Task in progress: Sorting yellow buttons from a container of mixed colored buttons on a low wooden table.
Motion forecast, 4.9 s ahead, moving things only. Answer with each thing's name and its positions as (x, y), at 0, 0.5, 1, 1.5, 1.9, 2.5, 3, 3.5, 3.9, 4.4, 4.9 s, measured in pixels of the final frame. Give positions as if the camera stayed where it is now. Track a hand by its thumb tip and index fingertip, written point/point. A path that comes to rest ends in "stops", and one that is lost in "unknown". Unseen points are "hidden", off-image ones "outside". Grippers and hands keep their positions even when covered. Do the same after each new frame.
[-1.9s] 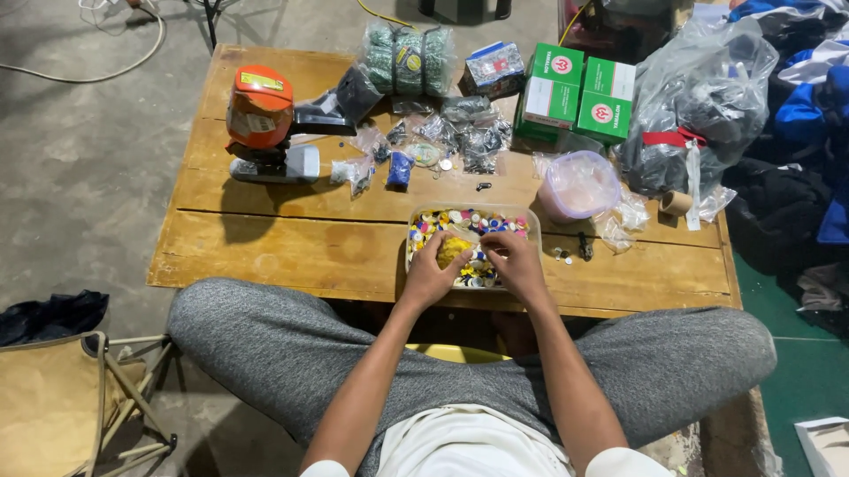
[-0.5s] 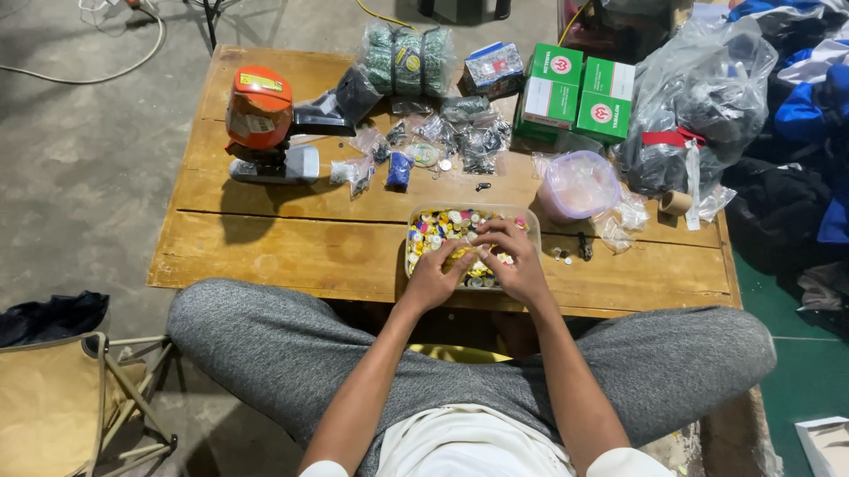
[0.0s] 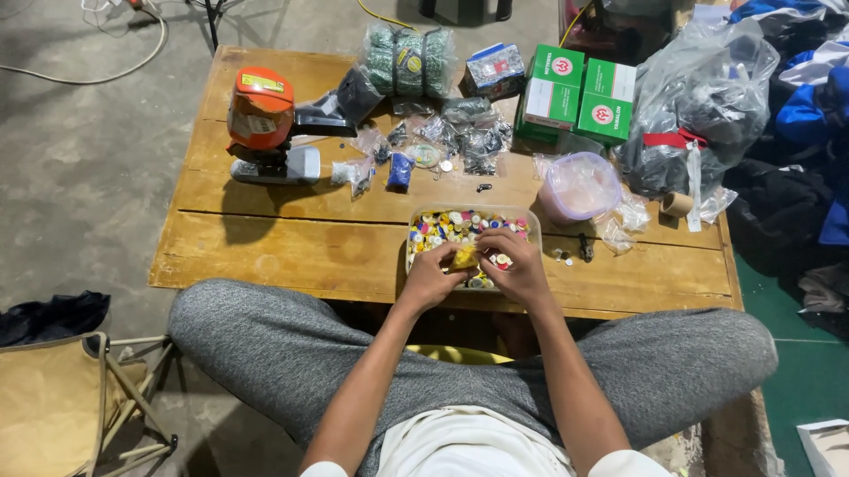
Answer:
left hand: (471, 273)/(471, 249) (477, 272)/(475, 248) (473, 268)/(471, 251) (462, 269)/(471, 248) (467, 271)/(474, 242) (470, 267)/(473, 247) (465, 268)/(471, 251) (473, 257)/(473, 249) stops
right hand: (476, 254)/(474, 249) (479, 252)/(475, 247) (476, 254)/(473, 247) (474, 254)/(472, 247) (475, 254)/(471, 246) (478, 255)/(471, 246) (474, 257)/(465, 247) (482, 253)/(470, 241) (490, 243)/(482, 228) (468, 274)/(462, 262) (478, 253)/(471, 241)

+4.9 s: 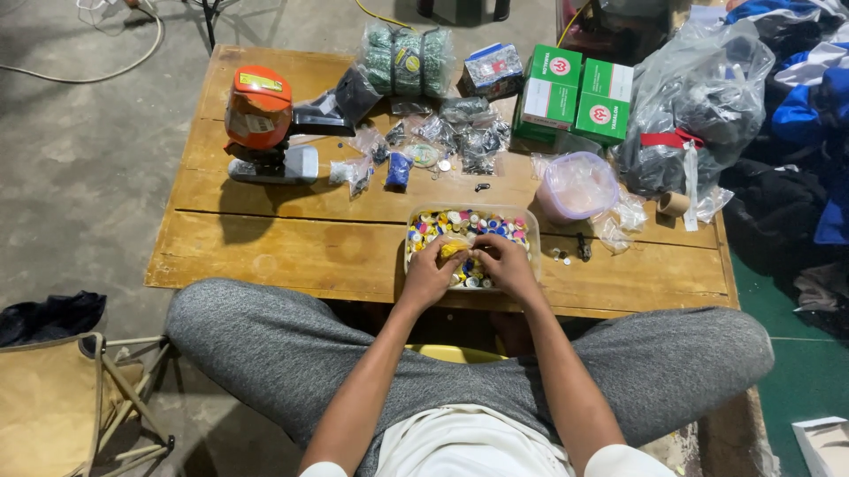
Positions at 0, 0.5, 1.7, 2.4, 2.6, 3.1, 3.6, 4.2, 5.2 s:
right hand: (477, 252)/(470, 240) (484, 248)/(475, 239) (481, 244)/(479, 232) (490, 239)/(481, 225) (486, 250)/(479, 225) (492, 238)/(485, 220) (485, 240)/(479, 231) (475, 243)/(475, 233) (467, 266)/(461, 254)

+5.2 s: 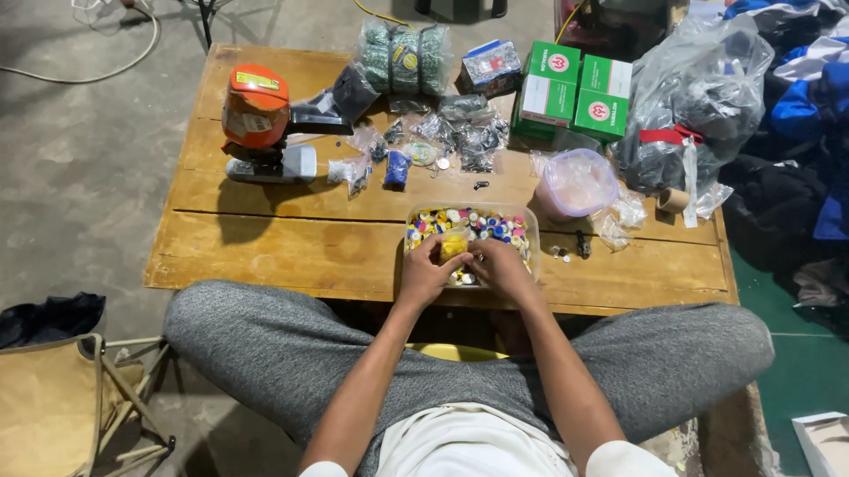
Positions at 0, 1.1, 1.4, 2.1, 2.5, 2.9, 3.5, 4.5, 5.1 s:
right hand: (468, 262)/(462, 250) (483, 240)/(480, 232) (476, 243)/(477, 238) (485, 234)/(484, 227) (477, 249)/(469, 239) stops

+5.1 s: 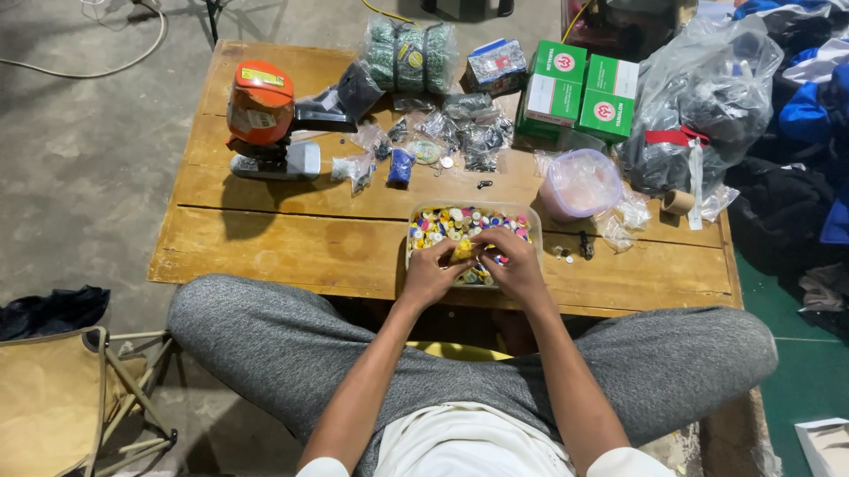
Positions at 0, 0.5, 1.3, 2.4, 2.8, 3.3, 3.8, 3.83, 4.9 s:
small clear plastic bag of yellow buttons: (463, 248) (460, 246) (450, 236) (430, 232) (451, 242) (443, 239) stops
left hand: (473, 265)/(468, 248) (477, 259)/(473, 249) (462, 246)/(457, 231) (447, 227)/(440, 221) (469, 244)/(463, 235) (459, 239)/(458, 232) (454, 231)/(447, 223) stops
right hand: (478, 252)/(472, 239) (476, 251)/(470, 239) (495, 246)/(481, 226) (456, 265)/(449, 258) (472, 229)/(471, 219) (479, 227)/(471, 216) (458, 249)/(457, 248) (459, 249)/(457, 247) (460, 262)/(455, 257)

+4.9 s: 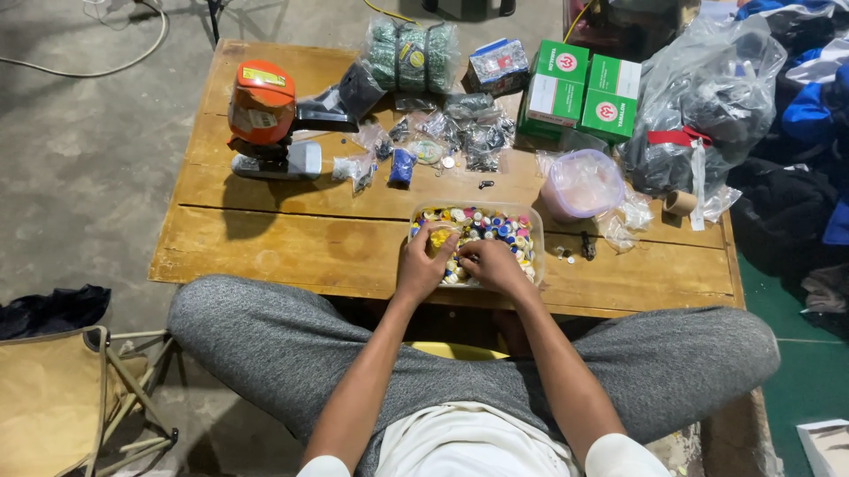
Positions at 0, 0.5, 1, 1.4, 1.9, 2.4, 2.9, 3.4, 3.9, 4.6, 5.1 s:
small clear plastic bag of yellow buttons: (440, 238) (441, 237) (442, 237) (443, 237) (444, 239) (452, 244) (460, 252) (455, 239) (448, 235) (442, 242) (443, 243)
left hand: (458, 236)/(452, 227) (459, 234)/(452, 229) (459, 236)/(452, 229) (460, 238)/(454, 230) (463, 238)/(456, 231) (472, 247)/(461, 234) (473, 262)/(472, 245) (469, 255)/(452, 227) (458, 246)/(449, 223) (464, 247)/(451, 234) (461, 243)/(452, 236)
right hand: (461, 262)/(456, 257) (481, 237)/(474, 225) (484, 234)/(479, 225) (487, 231)/(484, 227) (490, 230)/(491, 228) (489, 237)/(489, 231) (473, 245)/(469, 237) (484, 252)/(486, 232) (472, 254)/(469, 234) (494, 244)/(485, 219) (480, 242)/(485, 215)

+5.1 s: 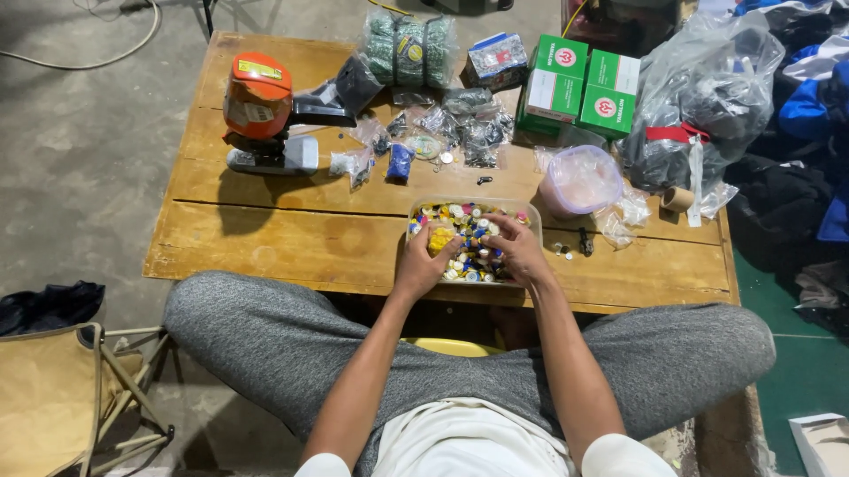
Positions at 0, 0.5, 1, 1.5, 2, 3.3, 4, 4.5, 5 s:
small clear plastic bag of yellow buttons: (442, 238) (444, 241) (449, 246) (457, 254) (454, 244) (451, 236) (456, 244) stops
left hand: (460, 239)/(451, 232) (464, 241)/(452, 232) (476, 249)/(460, 238) (468, 272)/(463, 253) (463, 261)/(461, 231) (466, 248)/(453, 233) (474, 252)/(463, 239) (475, 252)/(463, 239) (481, 252)/(472, 242)
right hand: (479, 237)/(484, 211) (474, 246)/(474, 214) (480, 244)/(475, 238) (466, 249)/(466, 240) (485, 243)/(483, 229) (489, 239)/(480, 223) (485, 244)/(476, 229) (485, 230)/(484, 219) (481, 236)/(476, 226)

